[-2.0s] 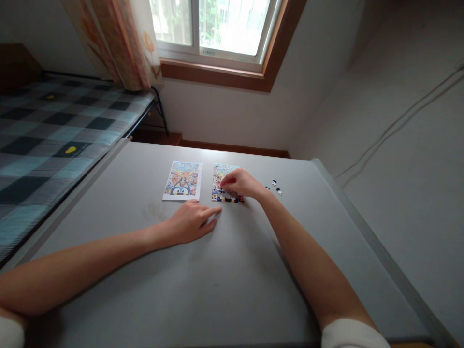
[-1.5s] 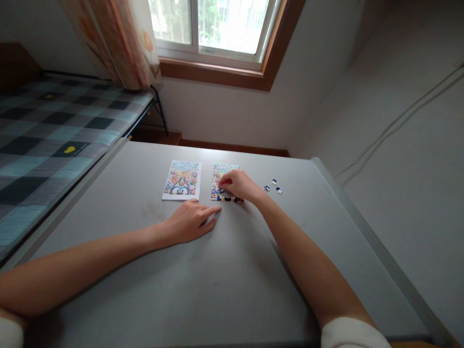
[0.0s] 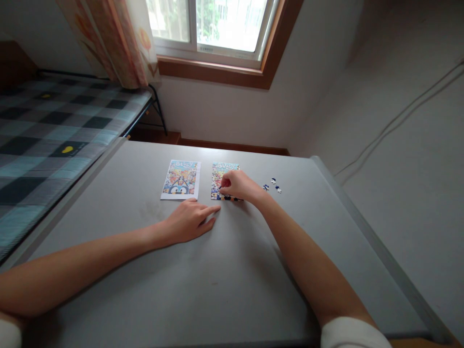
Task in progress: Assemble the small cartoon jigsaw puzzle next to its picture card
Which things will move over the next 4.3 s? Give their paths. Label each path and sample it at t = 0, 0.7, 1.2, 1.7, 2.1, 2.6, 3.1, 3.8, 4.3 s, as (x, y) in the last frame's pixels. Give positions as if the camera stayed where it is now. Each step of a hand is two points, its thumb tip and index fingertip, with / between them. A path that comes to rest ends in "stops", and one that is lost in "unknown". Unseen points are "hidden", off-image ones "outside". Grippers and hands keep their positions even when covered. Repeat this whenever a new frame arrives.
right hand: (223, 191)/(223, 191) (233, 181)/(228, 184) (235, 182)/(229, 184) (228, 189)/(224, 197) (229, 193)/(231, 200) (233, 191)/(227, 197) (232, 193)/(220, 192) (230, 195)/(226, 199) (233, 189)/(219, 190)

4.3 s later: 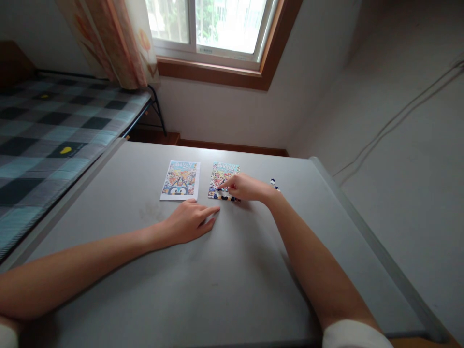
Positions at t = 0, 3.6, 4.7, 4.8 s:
right hand: (232, 190)/(218, 191) (264, 180)/(254, 175) (251, 194)/(250, 190) (251, 195)/(250, 189)

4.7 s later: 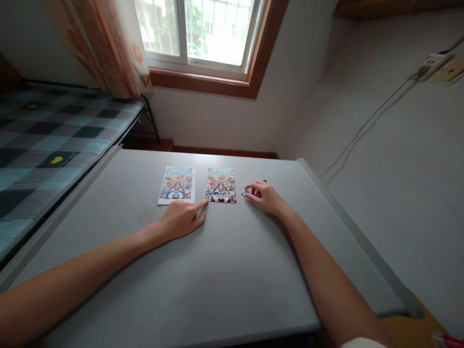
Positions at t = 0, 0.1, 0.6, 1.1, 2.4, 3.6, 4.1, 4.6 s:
right hand: (245, 195)/(244, 191) (246, 195)/(244, 190) (273, 180)/(268, 177) (273, 183)/(269, 181) stops

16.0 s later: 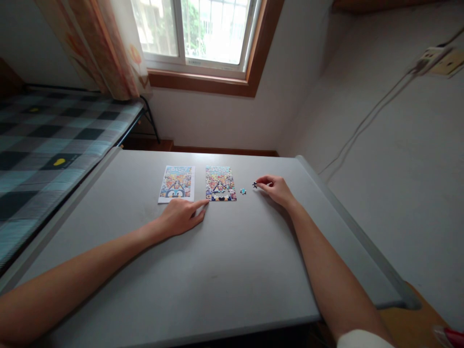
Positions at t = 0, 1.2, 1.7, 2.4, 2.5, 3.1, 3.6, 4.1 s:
blue patterned jigsaw piece: (255, 185) (227, 189) (226, 187) (225, 188) (227, 187) stops
right hand: (257, 183)/(256, 184) (230, 188)/(227, 188) (230, 189)/(225, 187) (228, 188)/(224, 188) (228, 188)/(226, 187) (230, 181)/(230, 181) (230, 184)/(227, 184) (231, 186)/(228, 186)

